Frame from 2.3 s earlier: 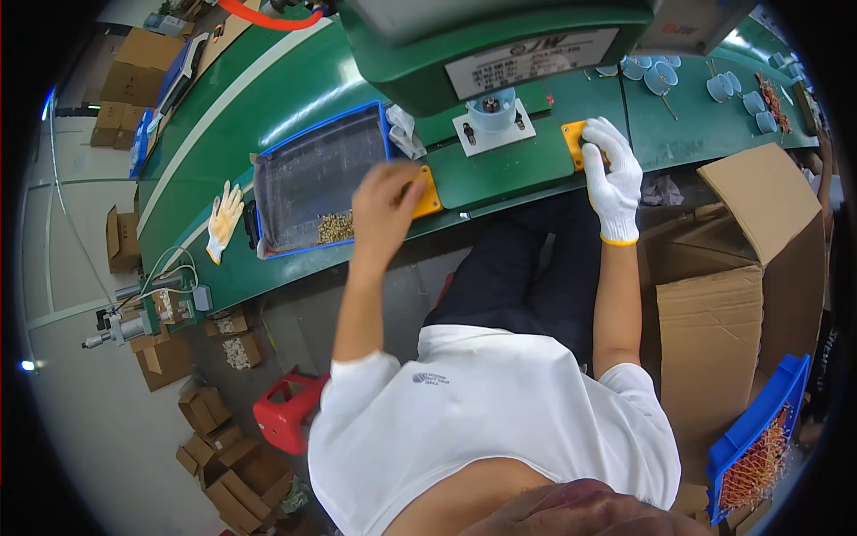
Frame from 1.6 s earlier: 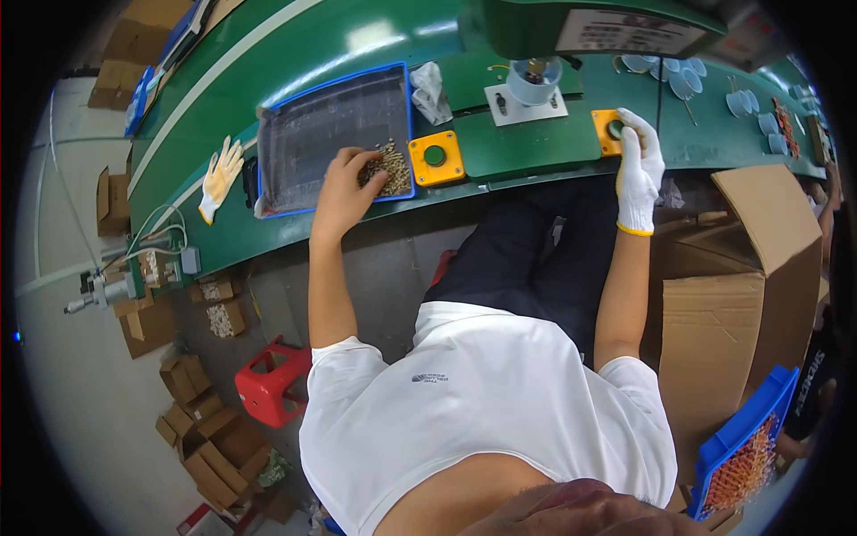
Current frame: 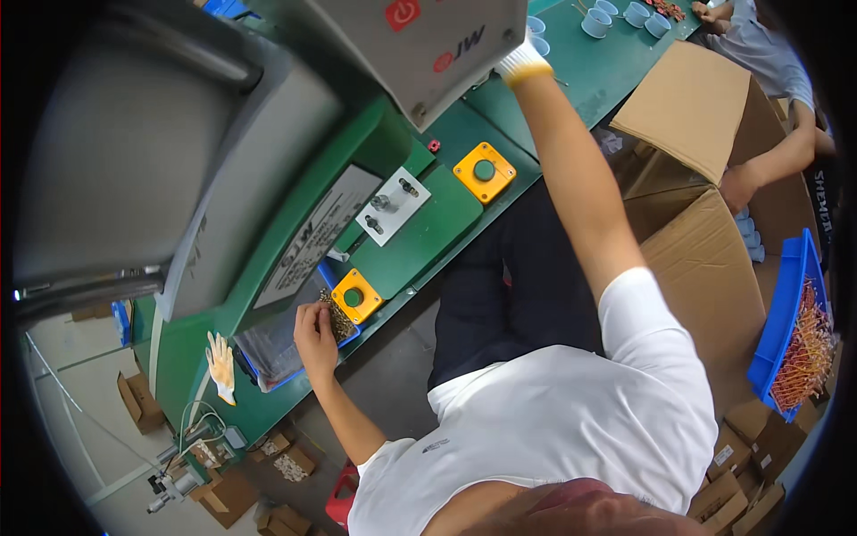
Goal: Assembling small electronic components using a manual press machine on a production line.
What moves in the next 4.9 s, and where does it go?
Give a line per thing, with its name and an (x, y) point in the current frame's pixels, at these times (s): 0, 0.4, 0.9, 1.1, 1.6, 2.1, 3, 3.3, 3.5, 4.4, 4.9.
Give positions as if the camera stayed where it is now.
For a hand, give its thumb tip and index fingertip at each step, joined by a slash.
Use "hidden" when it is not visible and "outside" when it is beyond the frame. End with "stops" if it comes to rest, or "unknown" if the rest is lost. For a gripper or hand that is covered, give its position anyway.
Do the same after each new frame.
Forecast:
light blue plastic cup housing: hidden hidden (397, 207) (382, 201) (375, 197) stops
left hand: (322, 309)/(323, 308) (324, 309)/(325, 308) (319, 302)/(322, 306) (322, 303)/(323, 311) (361, 296)/(360, 298) (350, 263)/(349, 266) (354, 257)/(347, 253) (343, 222)/(335, 221) (361, 185)/(347, 181) (374, 178)/(360, 172) (363, 188)/(350, 176)
right hand: (443, 17)/outside (459, 55)/(461, 36) (400, 222)/(414, 163) (374, 219)/(372, 162) (474, 188)/(481, 160) (472, 178)/(471, 156) (477, 176)/(473, 155) stops

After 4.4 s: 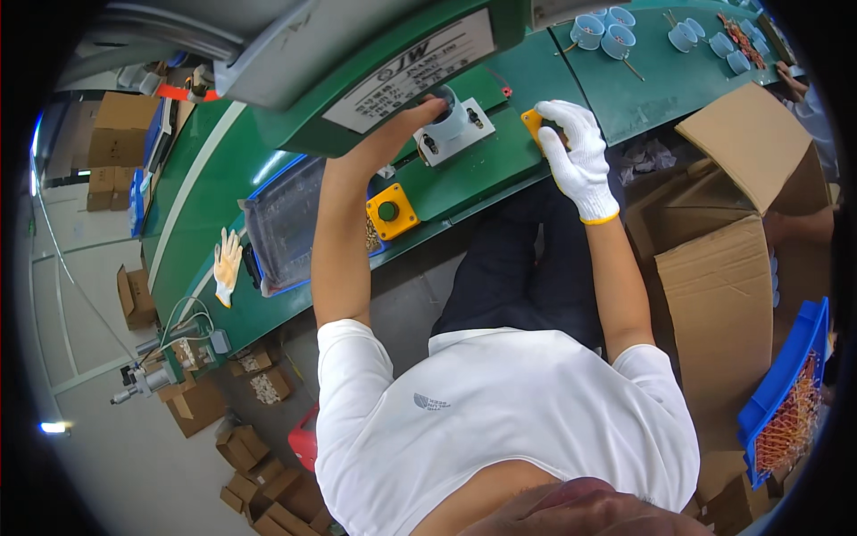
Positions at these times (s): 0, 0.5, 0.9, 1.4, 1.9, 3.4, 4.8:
crumpled white cloth: (372, 155) (372, 155) (372, 155) (372, 155) (372, 155) (377, 125) (363, 141)
left hand: (443, 101)/(429, 94) (429, 108)/(418, 95) (397, 208)/(387, 203) (401, 203)/(395, 201) (434, 111)/(439, 106) (399, 172)/(402, 170) (382, 200)/(386, 197)
right hand: (544, 131)/(544, 109) (546, 132)/(546, 113) (558, 124)/(558, 117) (557, 121)/(559, 113) (573, 111)/(563, 103) (591, 113)/(584, 103) (626, 121)/(621, 112)

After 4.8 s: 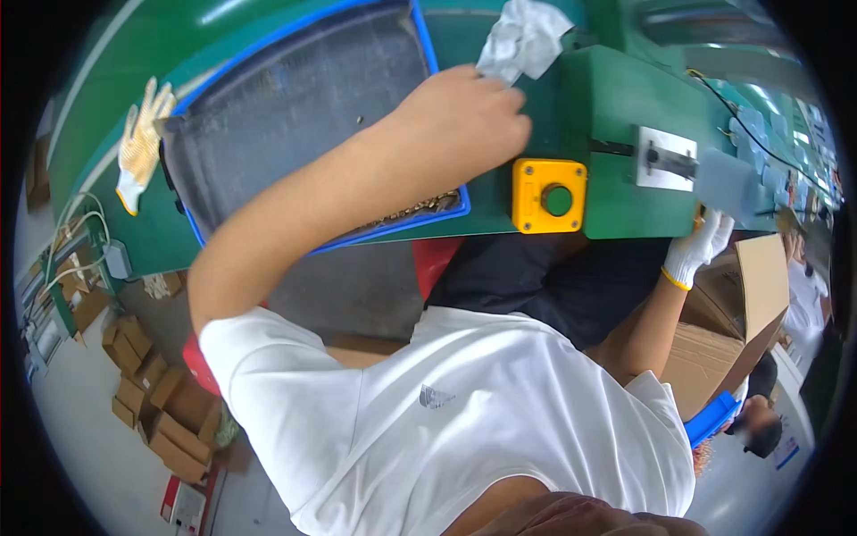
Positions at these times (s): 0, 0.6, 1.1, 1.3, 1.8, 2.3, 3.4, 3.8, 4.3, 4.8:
light blue plastic cup housing: (742, 146) (742, 146) (742, 146) (742, 146) (742, 146) (742, 146) (724, 195) (709, 187) (725, 190) (725, 190)
blue tray of small brass parts: (315, 127) (314, 142) (314, 142) (316, 155) (336, 161) stops
left hand: (487, 135)/(493, 134) (448, 150)/(449, 134) (442, 151)/(449, 138) (442, 152)/(443, 132) (373, 143)/(366, 134) (357, 144)/(355, 127) (399, 156)/(390, 142) (371, 170)/(359, 161) (345, 170)/(331, 164) (402, 158)/(394, 146)
right hand: (712, 206)/(713, 196) (707, 184)/(707, 167) (702, 182)/(702, 166) (700, 180)/(701, 164) (676, 179)/(719, 141) (694, 25)/(708, 26) (690, 175)/(744, 163) (673, 169)/(713, 136) (690, 197)/(703, 184) (692, 196)/(701, 185)

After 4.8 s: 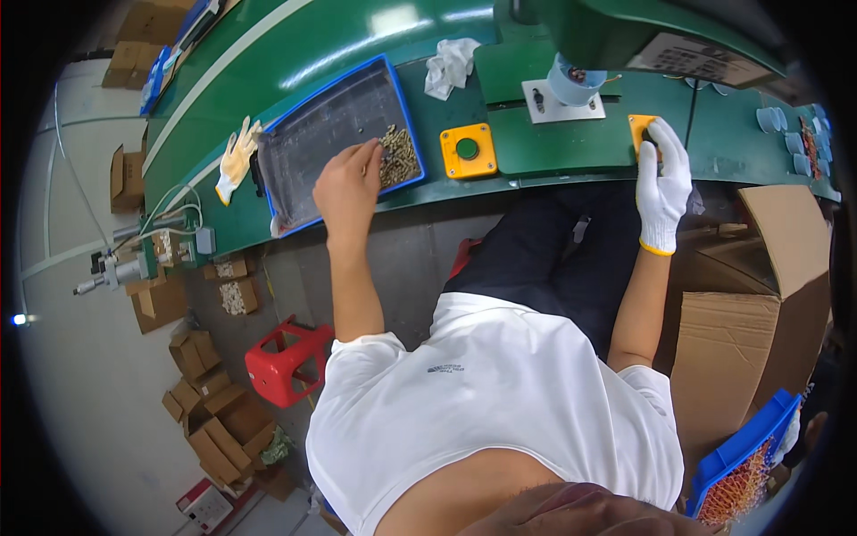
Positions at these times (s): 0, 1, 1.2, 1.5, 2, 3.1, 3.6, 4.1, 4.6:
left hand: (383, 155)/(380, 150) (469, 133)/(466, 130) (494, 117)/(494, 108) (494, 119)/(492, 110) (512, 93)/(505, 76) (555, 71)/(541, 61) (471, 161)/(465, 150) (350, 148)/(343, 141) (335, 165)/(333, 162)

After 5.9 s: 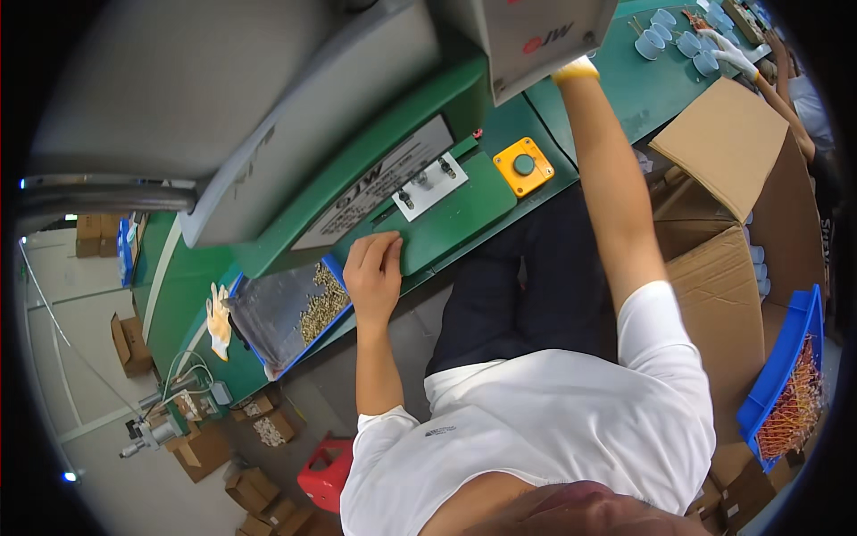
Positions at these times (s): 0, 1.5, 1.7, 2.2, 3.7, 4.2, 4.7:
left hand: (398, 241)/(393, 236) (380, 255)/(376, 251) (378, 267)/(377, 265) (383, 218)/(378, 213) (414, 150)/(399, 137) (382, 263)/(374, 258) (315, 263)/(312, 257)
right hand: (530, 5)/outside (457, 176)/(470, 132) (518, 162)/(518, 148) (502, 163)/(502, 139) (511, 149)/(509, 130) (525, 149)/(525, 140) (537, 139)/(525, 130)

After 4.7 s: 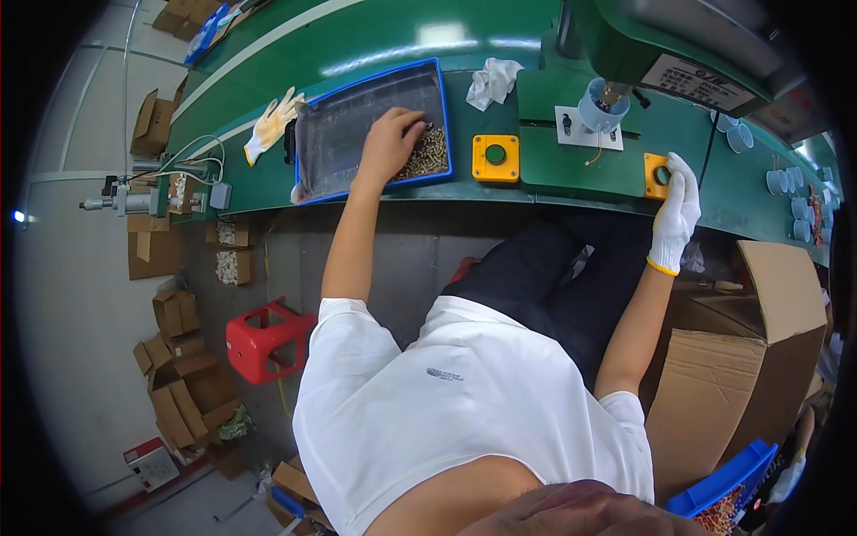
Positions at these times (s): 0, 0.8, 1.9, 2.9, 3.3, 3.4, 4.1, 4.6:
light blue plastic cup housing: (727, 119) (727, 119) hidden (604, 121) (610, 115) stops
left hand: (423, 122)/(422, 116) (420, 147)/(424, 140) (410, 143)/(411, 137) (416, 147)/(411, 144) (418, 148)/(414, 144) (419, 149)/(414, 146) (488, 165)/(486, 162) (492, 154)/(487, 149)
right hand: (677, 171)/(671, 159) (664, 174)/(663, 165) (695, 53)/(703, 44) (579, 128)/(615, 92) (583, 118)/(620, 83) (584, 115)/(619, 82) (659, 155)/(671, 144) (667, 177)/(671, 169)

